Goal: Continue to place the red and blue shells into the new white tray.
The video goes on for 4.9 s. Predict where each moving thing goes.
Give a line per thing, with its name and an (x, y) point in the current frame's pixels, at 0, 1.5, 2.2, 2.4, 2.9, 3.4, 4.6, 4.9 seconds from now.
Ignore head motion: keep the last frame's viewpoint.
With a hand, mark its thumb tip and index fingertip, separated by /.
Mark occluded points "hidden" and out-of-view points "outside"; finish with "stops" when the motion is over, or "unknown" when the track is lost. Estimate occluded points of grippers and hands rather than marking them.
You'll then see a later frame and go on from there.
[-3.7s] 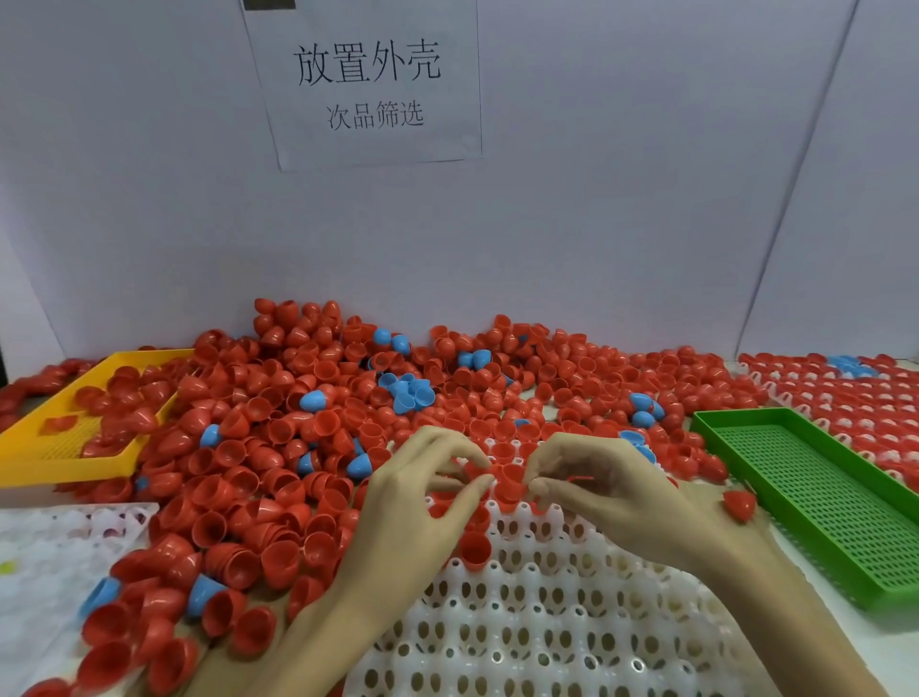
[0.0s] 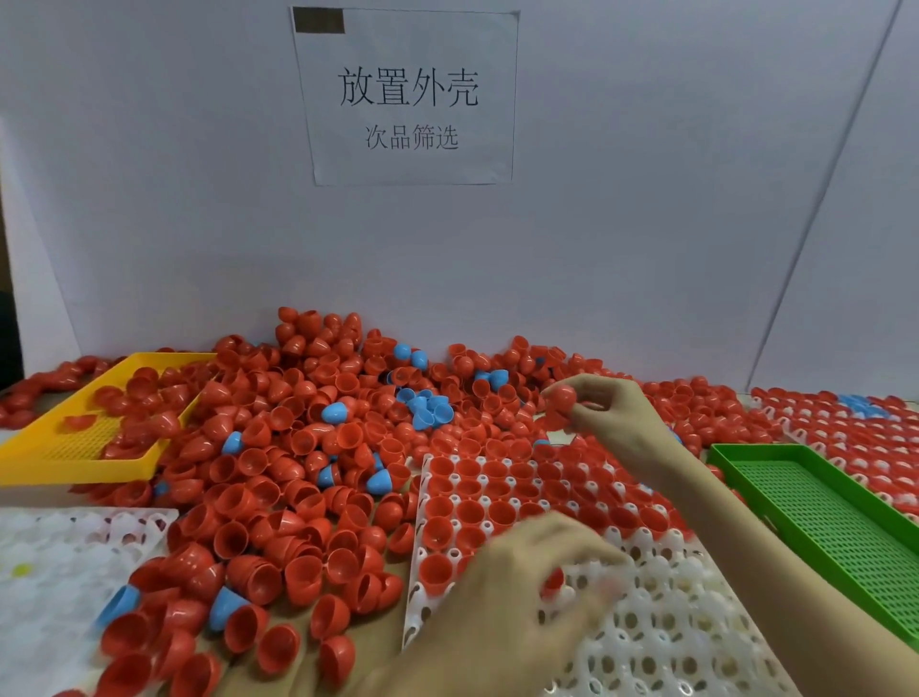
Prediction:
red hinged shell: (559, 405) (573, 501) (581, 568) stops
blue hinged shell: (431, 412) (431, 412) (431, 412) (431, 412) (489, 420) (566, 494) (616, 542) (616, 571)
left hand: (573, 499)/(582, 476) (517, 487)/(508, 468) (456, 461)/(465, 460) (418, 408)/(429, 398) (474, 430)/(476, 421) (548, 497)/(548, 474) (517, 464)/(540, 482) (534, 483)/(548, 504)
right hand: (549, 394)/(543, 396) (571, 506)/(563, 496) (588, 508)/(588, 516) (596, 488)/(599, 501) (605, 460)/(596, 465) (576, 480)/(564, 459) (615, 535)/(614, 540) (607, 554)/(605, 550)

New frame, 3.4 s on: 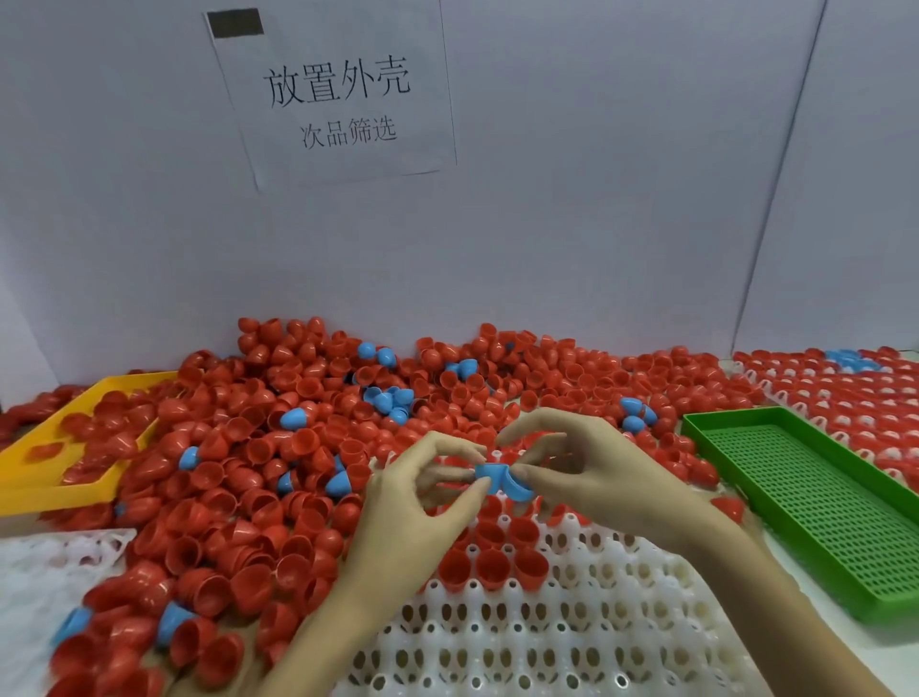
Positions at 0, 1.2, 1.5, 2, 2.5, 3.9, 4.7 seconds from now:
blue hinged shell: (503, 481) (560, 526) (562, 554) stops
blue hinged shell: (398, 402) (398, 402) (398, 402) (398, 402) (401, 405) (491, 456) (492, 469)
left hand: (486, 485)/(484, 462) (449, 455)/(478, 471) (463, 473)/(483, 493) (521, 551)/(535, 549) (395, 389)/(385, 411) (483, 473)/(469, 429) (482, 465)/(514, 478)
right hand: (515, 465)/(503, 445) (562, 518)/(562, 523) (556, 538)/(555, 533) (541, 458)/(553, 499) (553, 434)/(563, 473) (516, 449)/(494, 432) (507, 475)/(507, 455)

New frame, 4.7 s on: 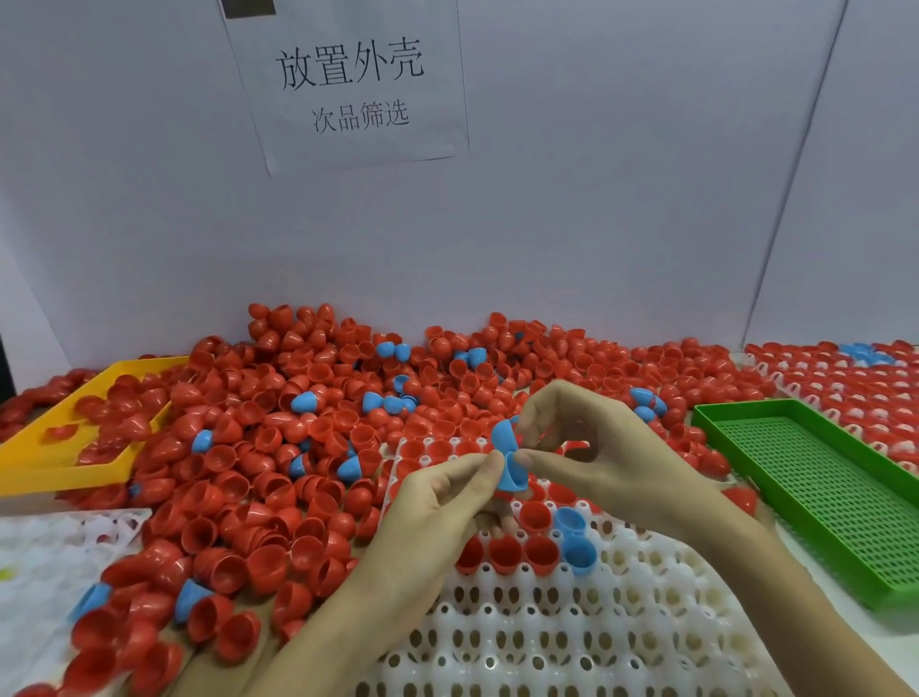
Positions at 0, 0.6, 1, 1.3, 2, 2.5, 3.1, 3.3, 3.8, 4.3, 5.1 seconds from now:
blue hinged shell: (508, 454) (609, 516) (613, 540) stops
blue hinged shell: (382, 402) (382, 402) (382, 402) (382, 402) (389, 400) (475, 409) (550, 469) (613, 464) (651, 540) stops
left hand: (498, 450)/(529, 464) (437, 428)/(475, 461) (427, 425)/(464, 465) (445, 443)/(446, 450) (396, 405)/(386, 392) (467, 404)/(470, 389) (532, 473)/(516, 436) (590, 559)/(589, 522) outside/(664, 657) (654, 681)/(660, 663) (477, 386)/(483, 367)
right hand: (522, 460)/(522, 441) (611, 510)/(614, 516) (601, 475)/(604, 494) (605, 392)/(591, 424) (617, 404)/(606, 440) (587, 423)/(568, 414) (559, 475)/(548, 466) (617, 471)/(607, 467) (640, 506)/(641, 513) (605, 433)/(619, 485) (619, 413)/(623, 471)

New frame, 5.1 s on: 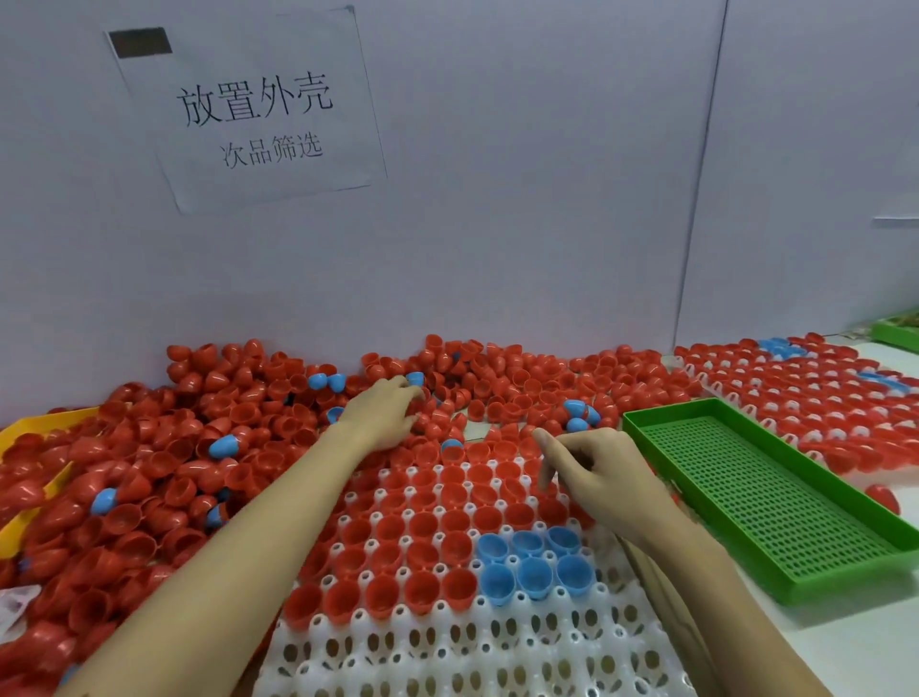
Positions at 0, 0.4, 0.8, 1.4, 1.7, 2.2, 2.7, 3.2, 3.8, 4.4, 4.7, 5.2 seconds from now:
red hinged shell: (415, 402) (396, 377) (497, 548) (478, 505) (475, 518) (546, 480) (609, 548) (610, 558) stops
red hinged shell: hidden hidden hidden hidden hidden hidden hidden hidden hidden (399, 394) (394, 473) (432, 526)
red hinged shell: hidden hidden hidden hidden hidden hidden hidden hidden hidden hidden (361, 490) (377, 556)
left hand: (412, 412)/(420, 392) (399, 396)/(405, 381) (518, 568)/(530, 533) (463, 507)/(452, 481) (442, 489)/(447, 492) (453, 500)/(457, 487) (515, 603)/(516, 587) (518, 602)/(520, 591) (414, 394)/(421, 383) (408, 408)/(406, 378) (408, 499)/(399, 451) (433, 575)/(413, 493)
right hand: (536, 432)/(545, 490) (538, 431)/(547, 489) (538, 434)/(541, 486) (487, 483)/(462, 474) (491, 517)/(462, 481) (541, 476)/(530, 464) (601, 550)/(597, 541) (533, 467)/(555, 505) (517, 454)/(533, 501) (532, 446)/(542, 493) (508, 460)/(500, 477) (427, 558)/(410, 499)

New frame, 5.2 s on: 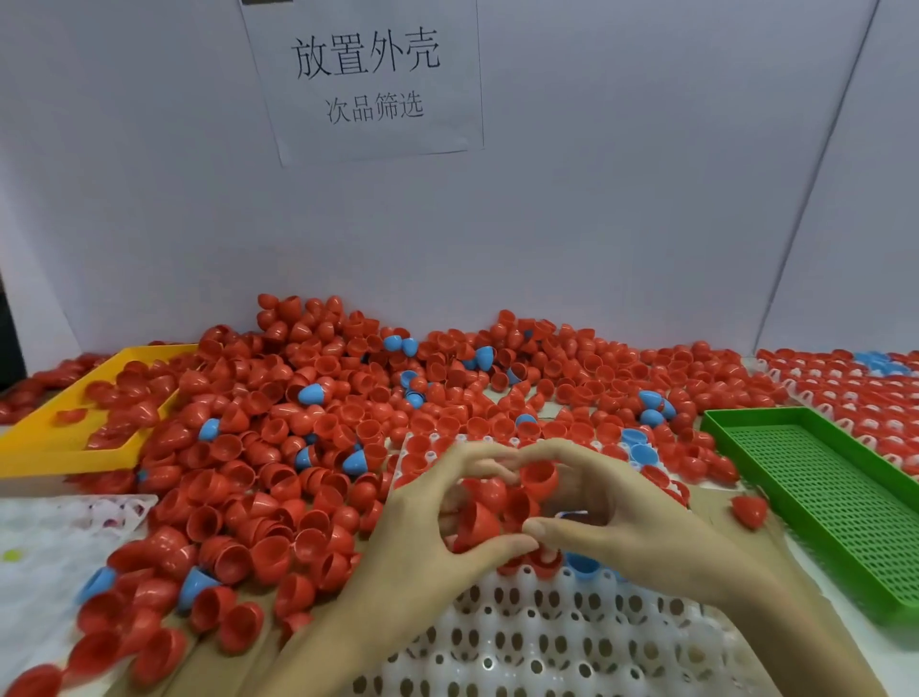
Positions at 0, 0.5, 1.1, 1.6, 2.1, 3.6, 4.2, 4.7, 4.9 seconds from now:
red hinged shell: (530, 493) (532, 493) (474, 533) (389, 607) stops
red hinged shell: (480, 513) (466, 518) (422, 494) (427, 487) (432, 480) (375, 491) (489, 469) (463, 465) (462, 478)
left hand: (535, 538)/(517, 458) (534, 542)/(521, 497) (475, 500)/(464, 497) (364, 434)/(402, 400) (462, 496)/(458, 420) (404, 490)/(409, 492) (484, 517)/(488, 451) (442, 450)/(464, 460) (454, 457)/(481, 485)
right hand: (525, 522)/(508, 464) (541, 520)/(522, 466) (472, 512)/(470, 507) (388, 594)/(383, 584) (456, 467)/(454, 463) (535, 457)/(530, 460) (516, 463)/(515, 473) (484, 490)/(468, 445) (477, 494)/(467, 471)

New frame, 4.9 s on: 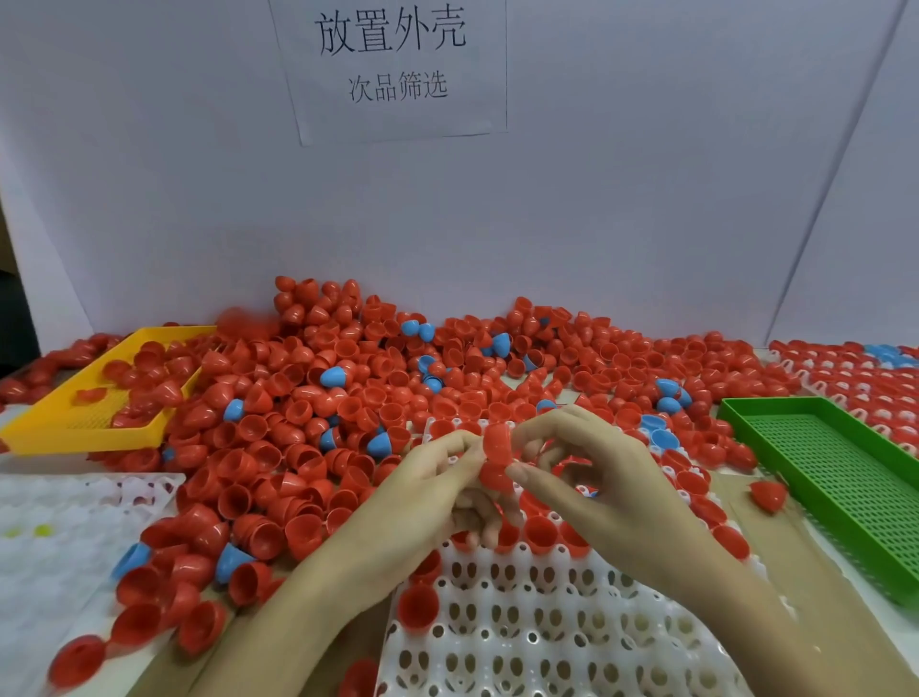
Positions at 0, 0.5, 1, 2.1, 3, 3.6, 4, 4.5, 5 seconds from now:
red hinged shell: (497, 458) (489, 458) (470, 578) (473, 589) stops
red hinged shell: hidden hidden hidden hidden (398, 423) (371, 383) (532, 431) (512, 442) (512, 444)
left hand: (491, 437)/(516, 465) (483, 433)/(512, 495) (444, 513)/(436, 502) (348, 432)/(361, 396) (383, 430)/(401, 401) (369, 395)/(373, 362) (533, 465)/(516, 404) (495, 427)/(507, 446) (499, 424)/(501, 452)
right hand: (516, 473)/(507, 450) (506, 471)/(500, 442) (476, 561)/(471, 564) (600, 426)/(588, 440) (581, 437)/(572, 449) (579, 437)/(569, 444) (543, 449)/(536, 441) (553, 438)/(546, 440) (540, 443)/(529, 448)

